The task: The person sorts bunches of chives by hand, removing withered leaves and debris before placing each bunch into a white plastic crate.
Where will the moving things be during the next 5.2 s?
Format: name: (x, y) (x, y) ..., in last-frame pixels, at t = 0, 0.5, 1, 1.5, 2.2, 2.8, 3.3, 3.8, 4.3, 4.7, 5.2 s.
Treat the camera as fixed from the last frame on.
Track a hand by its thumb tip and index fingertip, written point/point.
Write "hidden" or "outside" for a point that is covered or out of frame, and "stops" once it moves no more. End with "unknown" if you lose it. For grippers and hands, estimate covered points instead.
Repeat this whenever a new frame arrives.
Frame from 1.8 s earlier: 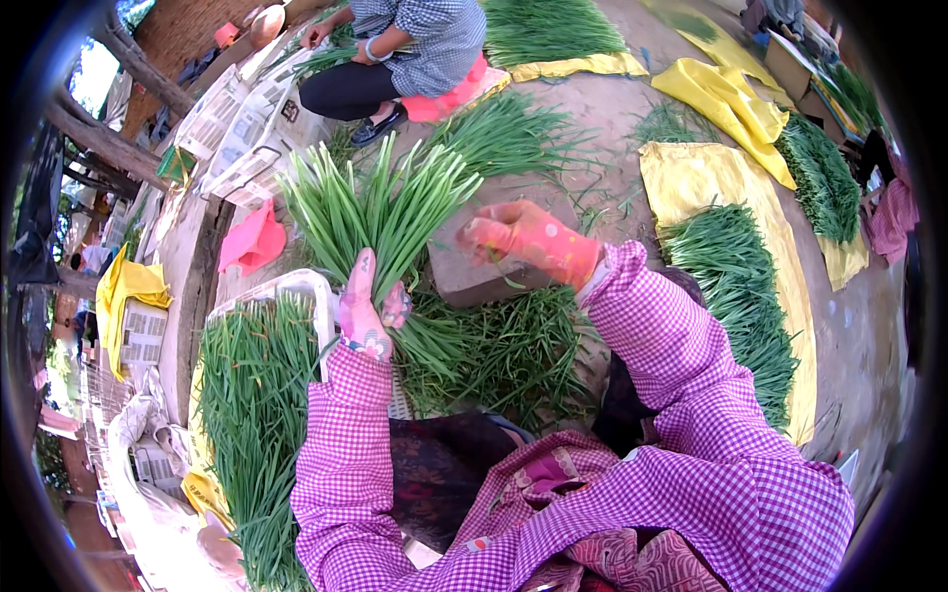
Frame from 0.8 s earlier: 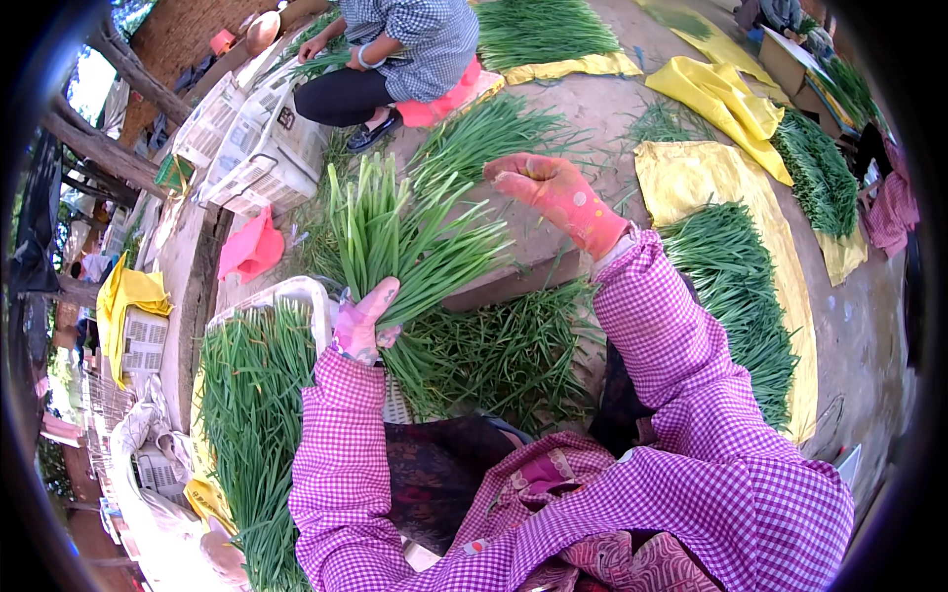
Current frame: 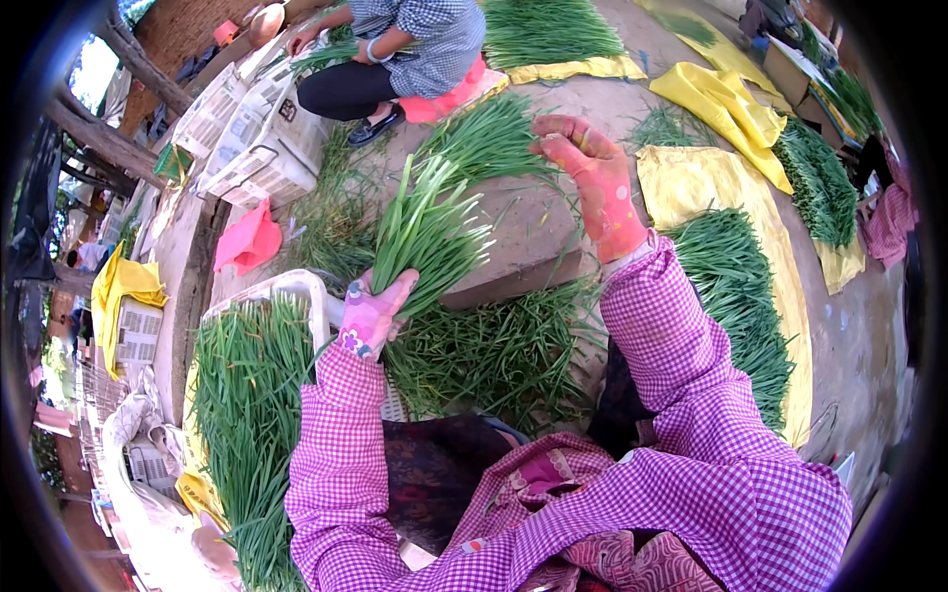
bunch of green chives: (412, 259) (424, 265) (407, 260) (430, 278) (438, 282) (446, 288) (463, 297) (440, 295) (391, 271) (521, 192) (489, 218)
left hand: (414, 275)/(406, 274) (425, 283)/(409, 256) (378, 301)/(371, 240) (397, 294)/(418, 247) (398, 293)/(423, 248) (406, 294)/(431, 261) (425, 299)/(458, 264) (411, 304)/(434, 243) (431, 284)/(460, 242) (345, 267)/(320, 240) (469, 294)/(489, 278)
right hand: (546, 138)/(540, 128) (477, 214)/(477, 210) (505, 183)/(499, 165) (505, 192)/(509, 184) (537, 210)/(531, 200) (525, 201)/(507, 179) (539, 213)/(535, 209) (511, 277)/(492, 208) (455, 305)/(450, 278) (519, 180)/(493, 174) (483, 224)/(458, 217)

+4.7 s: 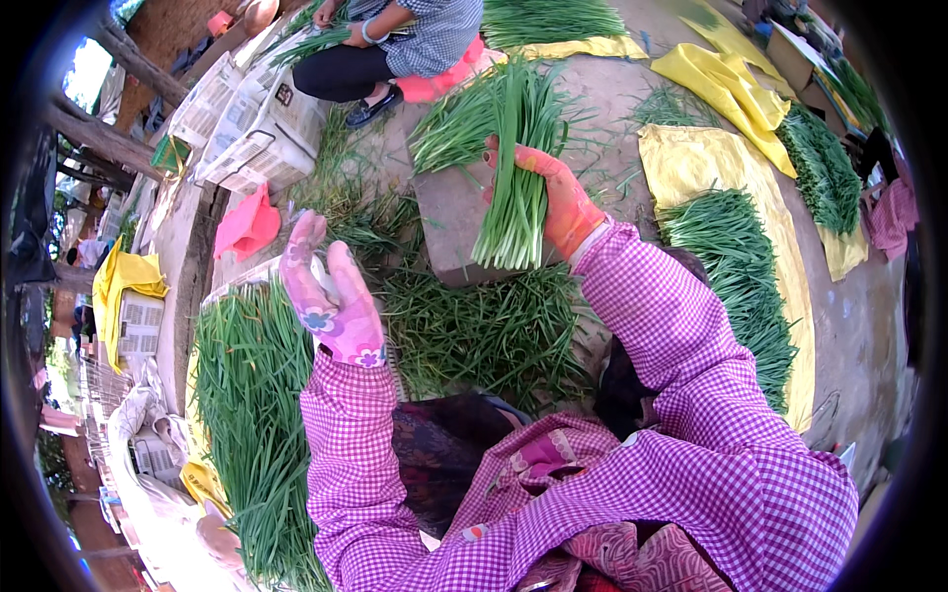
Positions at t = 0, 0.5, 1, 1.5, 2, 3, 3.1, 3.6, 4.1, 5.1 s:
bunch of green chives: (518, 166) (486, 192) (442, 249) (409, 267) (399, 267) (439, 223) (444, 222) (465, 222) (450, 231) (425, 258)
left hand: (339, 243)/(313, 217) (466, 269)/(488, 253) (468, 312)/(504, 279) (468, 301)/(474, 285) (465, 298)/(462, 284) (489, 292)/(464, 281) (491, 294)/(462, 281) (482, 289)/(450, 273) (464, 291)/(463, 271) (487, 293)/(487, 277)
right hand: (516, 153)/(490, 148) (479, 197)/(454, 191) (449, 273)/(460, 271) (447, 249)/(457, 254) (459, 282)/(460, 268) (442, 295)/(441, 266) (441, 293)/(440, 272) (447, 288)/(437, 267) (458, 281)/(442, 270) (488, 269)/(491, 262)

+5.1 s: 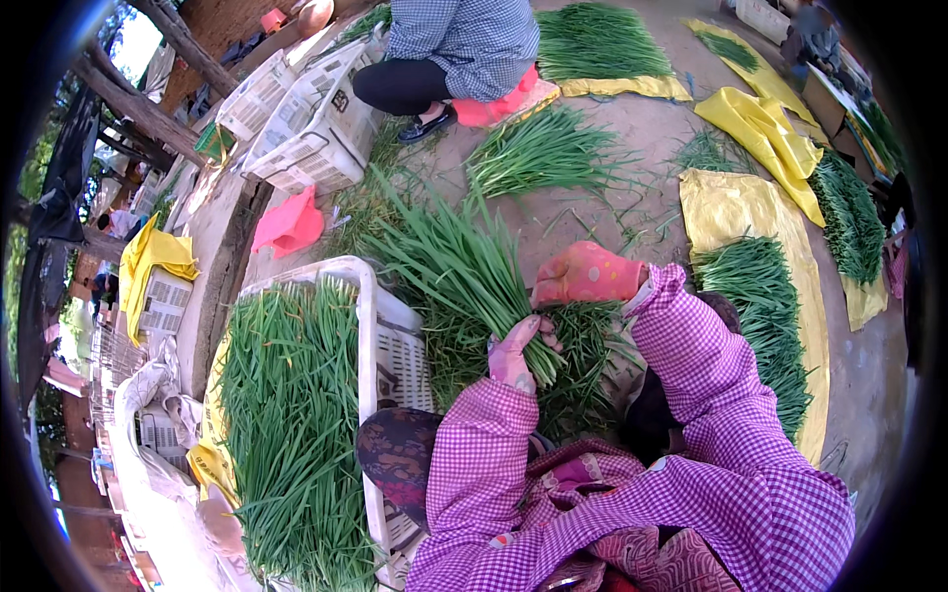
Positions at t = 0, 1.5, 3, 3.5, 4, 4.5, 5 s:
bunch of green chives: (477, 281) (490, 279) (543, 252) (509, 296) (479, 312) (491, 312) (499, 310)
left hand: (532, 320)/(533, 305) (531, 319)/(535, 305) (547, 328)/(507, 285) (524, 317)/(510, 286) (510, 316)/(516, 310) (523, 314)/(527, 304) (521, 309)/(535, 310)
right hand: (538, 298)/(540, 291) (564, 211)/(557, 200) (520, 263)/(515, 259) (526, 339)/(508, 332) (527, 350)/(526, 330) (530, 256)/(532, 252) (534, 252)/(541, 245)

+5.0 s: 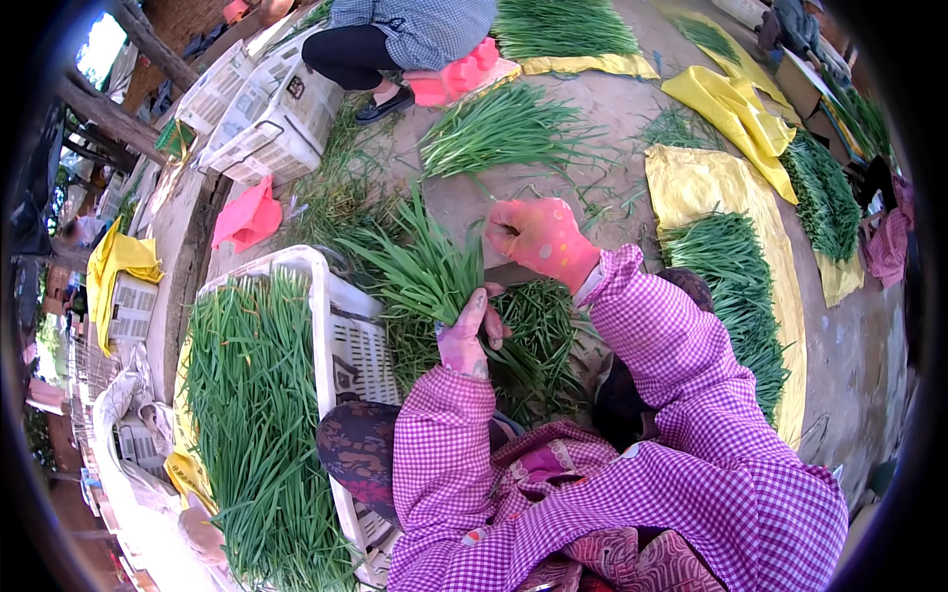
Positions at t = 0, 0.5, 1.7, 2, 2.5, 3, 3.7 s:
bunch of green chives: (456, 293) (455, 292) (455, 295) (464, 291) (465, 295) (493, 284) (476, 292)
left hand: (479, 292)/(494, 292) (487, 299)/(504, 296) (488, 299)/(489, 308) (491, 292)/(496, 297) (497, 297)/(502, 301) stops
right hand: (491, 230)/(499, 223) (490, 236)/(487, 227) (469, 291)/(461, 278) (476, 254)/(471, 241) (470, 268)/(472, 253) (507, 185)/(505, 163) (531, 168)/(525, 147)

